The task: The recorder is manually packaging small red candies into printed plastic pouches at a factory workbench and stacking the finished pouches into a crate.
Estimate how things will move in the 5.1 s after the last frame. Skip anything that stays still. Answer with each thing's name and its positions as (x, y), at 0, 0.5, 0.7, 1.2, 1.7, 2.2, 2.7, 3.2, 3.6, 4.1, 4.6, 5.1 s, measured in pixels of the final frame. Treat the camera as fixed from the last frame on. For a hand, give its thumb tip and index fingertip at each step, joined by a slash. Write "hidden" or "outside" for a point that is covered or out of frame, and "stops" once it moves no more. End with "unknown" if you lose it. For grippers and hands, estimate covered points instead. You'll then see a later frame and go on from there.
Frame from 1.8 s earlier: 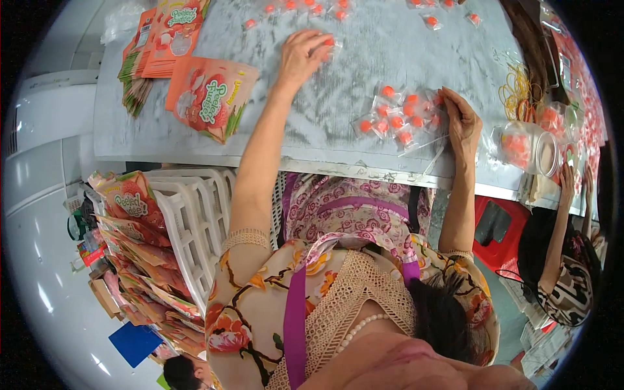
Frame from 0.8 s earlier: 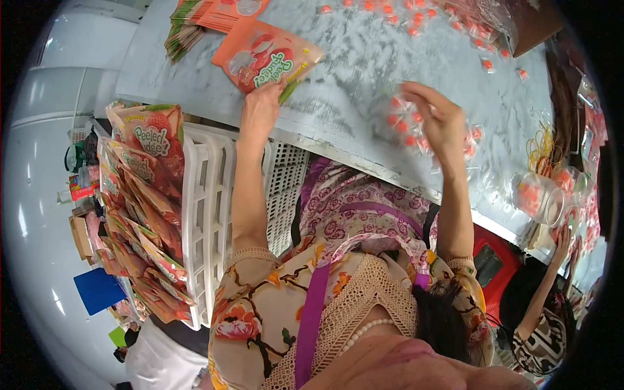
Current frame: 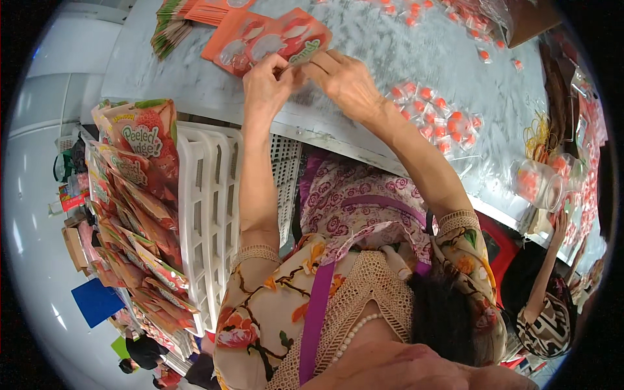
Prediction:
printed orange candy pouch: (289, 41) (322, 42) (325, 56) (334, 50) (389, 62) (357, 60) (385, 70) (394, 63) (423, 75) (432, 81) (425, 77) (441, 60)
handful of wrapped red candies: (409, 101) (409, 101) (409, 101) (418, 111) (457, 74) (429, 71) (428, 72) (406, 64) (427, 79) hidden hidden hidden
handful of wrapped red candies: (452, 129) (452, 129) (452, 129) (452, 129) (452, 129) (452, 129) (452, 129) (444, 119) (482, 106) (468, 84) (453, 68) (452, 49)
left hand: (294, 71)/(289, 71) (288, 53)/(294, 40) (285, 42)/(292, 33) (322, 43)/(328, 34) (378, 61)/(388, 51) (396, 56)/(404, 52) (400, 53)/(404, 46) (389, 35)/(391, 27) (411, 49)/(418, 43) (424, 60)/(432, 54) (423, 44)/(429, 38) (412, 29)/(407, 12)
right hand: (324, 81)/(310, 69) (342, 95)/(336, 84) (351, 119)/(341, 99) (388, 112)/(394, 98) (480, 60)/(462, 52) (448, 57)/(440, 51) (438, 73)/(443, 59) (421, 128)/(439, 101) (472, 94)/(473, 90) (478, 63)/(478, 60) (453, 56)/(462, 22) (447, 83)/(457, 62)

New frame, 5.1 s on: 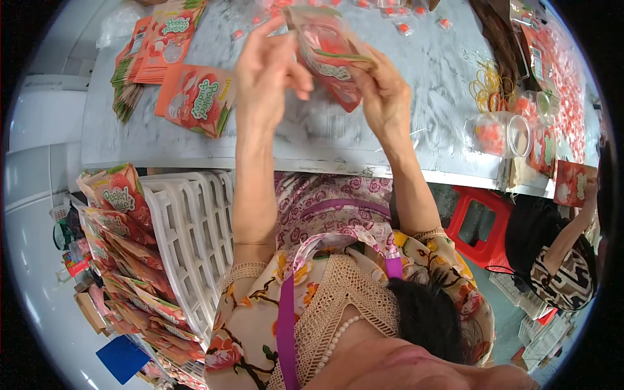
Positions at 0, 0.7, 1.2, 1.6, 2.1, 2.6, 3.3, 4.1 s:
printed orange candy pouch: (330, 57) (320, 65) (310, 88) (317, 102) (315, 113) (308, 117) (214, 93) (119, 356)
left hand: (290, 42)/(288, 26) (275, 60)/(283, 61) (296, 82)/(296, 72) (309, 86)/(308, 78) (305, 96)/(303, 91) (280, 106)/(279, 100) (221, 101)/(162, 83) (119, 381)/(115, 379)
right hand: (349, 74)/(349, 50) (357, 53)/(361, 56) (348, 63)/(352, 63) (334, 86)/(339, 68) (317, 93)/(325, 79) (329, 103)/(344, 86) (289, 52)/(287, 41) (246, 98)/(240, 93)

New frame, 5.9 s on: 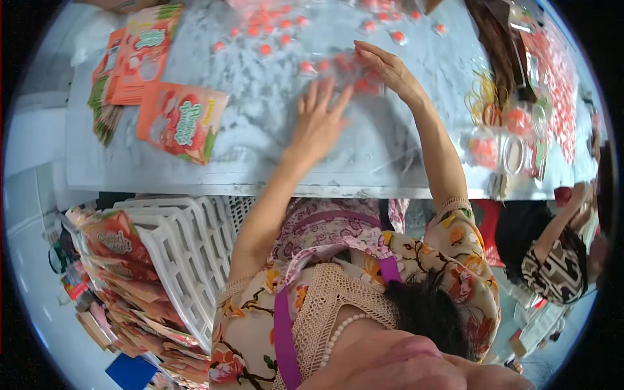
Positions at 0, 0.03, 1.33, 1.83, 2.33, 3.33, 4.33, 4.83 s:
pile of wrapped red candies: (349, 74) (354, 78) (384, 130) (423, 136) (418, 138) stops
small bunch of wrapped red candies: hidden hidden (332, 70) (332, 70) (332, 70) (332, 70) (332, 70) (337, 98)
left hand: (349, 121)/(355, 94) (342, 117)/(350, 91) (365, 138)/(369, 107) (374, 151)/(375, 114) (375, 158)/(384, 131) (381, 144)/(390, 121) (315, 71)/(321, 58) (316, 90)/(316, 61)
right hand: (364, 53)/(356, 47) (372, 57)/(363, 51) (394, 125)/(390, 100) (433, 130)/(431, 112) (467, 131)/(465, 117) (461, 128)/(461, 115) (462, 130)/(460, 119) (405, 92)/(399, 72)

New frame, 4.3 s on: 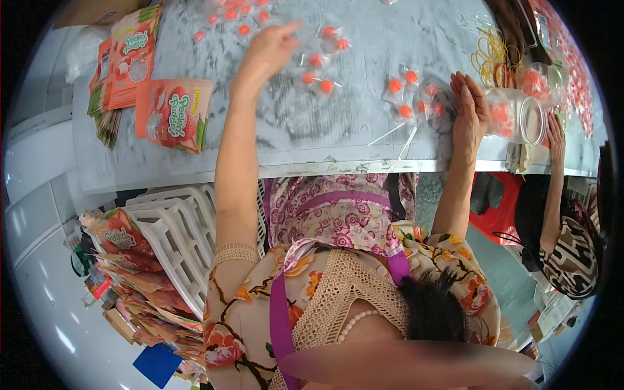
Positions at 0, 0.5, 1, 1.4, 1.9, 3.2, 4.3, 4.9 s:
pile of wrapped red candies: (414, 96) (414, 96) (414, 96) (414, 96) (414, 96) (376, 105) (348, 100) (344, 92)
small bunch of wrapped red candies: (323, 62) (321, 67) (349, 92) (355, 90) (355, 90) hidden hidden hidden
small bunch of wrapped red candies: hidden (241, 16) (241, 16) (256, 7) (259, 30) hidden hidden hidden
left hand: (294, 43)/(298, 30) (297, 62)/(291, 33) (338, 104)/(328, 65) (250, 29)/(237, 3) (261, 58)/(249, 16) (373, 90)/(366, 64) (340, 87)/(333, 72) (338, 76)/(319, 57)
right hand: (467, 88)/(465, 76) (394, 50)/(383, 30) (367, 73)/(347, 56) (294, 7)/outside (288, 32)/(266, 6) (370, 140)/(391, 68) (346, 101)/(338, 76) (342, 103)/(338, 79)

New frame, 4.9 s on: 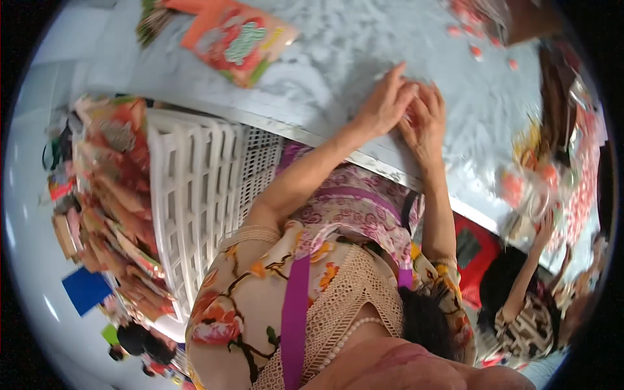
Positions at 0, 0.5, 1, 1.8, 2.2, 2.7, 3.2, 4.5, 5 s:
printed orange candy pouch: (239, 41) (222, 42) (249, 50) (304, 52) (335, 57) (339, 39) (373, 49) (358, 48) (372, 46)
pile of wrapped red candies: (409, 105) (428, 111) (428, 111) (428, 111) (428, 111) (418, 115) (443, 101) (407, 65) (417, 63)
left hand: (411, 90)/(398, 65) (266, 66)/(258, 50) (293, 73)/(280, 70) (279, 43)/(288, 33) (279, 25)/(303, 13) (313, 29)/(326, 16) (365, 49)/(382, 35) (393, 45)/(394, 39) (402, 50)/(405, 39)
right hand: (398, 113)/(406, 92) (426, 134)/(442, 95) (316, 72)/(294, 61) (340, 92)/(325, 78) (353, 112)/(340, 92) (388, 119)/(395, 99) (450, 86)/(452, 77) (413, 60)/(409, 59) (411, 66)/(414, 64)

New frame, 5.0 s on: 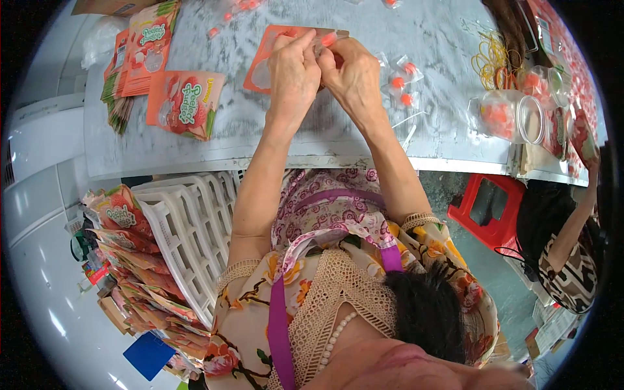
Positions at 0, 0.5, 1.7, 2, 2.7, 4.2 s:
printed orange candy pouch: (275, 58) (274, 64) (268, 75) (227, 53) (268, 69) (338, 43)
pile of wrapped red candies: (328, 49) (332, 57) (245, 29) (222, 25) (272, 51) (333, 57)
handful of wrapped red candies: (400, 82) (400, 82) (400, 82) (400, 82) (378, 84) (341, 30)
left hand: (309, 44)/(310, 33) (306, 48)/(311, 34) (311, 36)/(316, 21) (195, 34)/(194, 22) (240, 45)/(244, 30) (313, 21)/(321, 4)
right hand: (323, 54)/(328, 50) (327, 51)/(326, 43) outside (305, 53)/(311, 26) (372, 88)/(374, 67) (359, 10)/outside

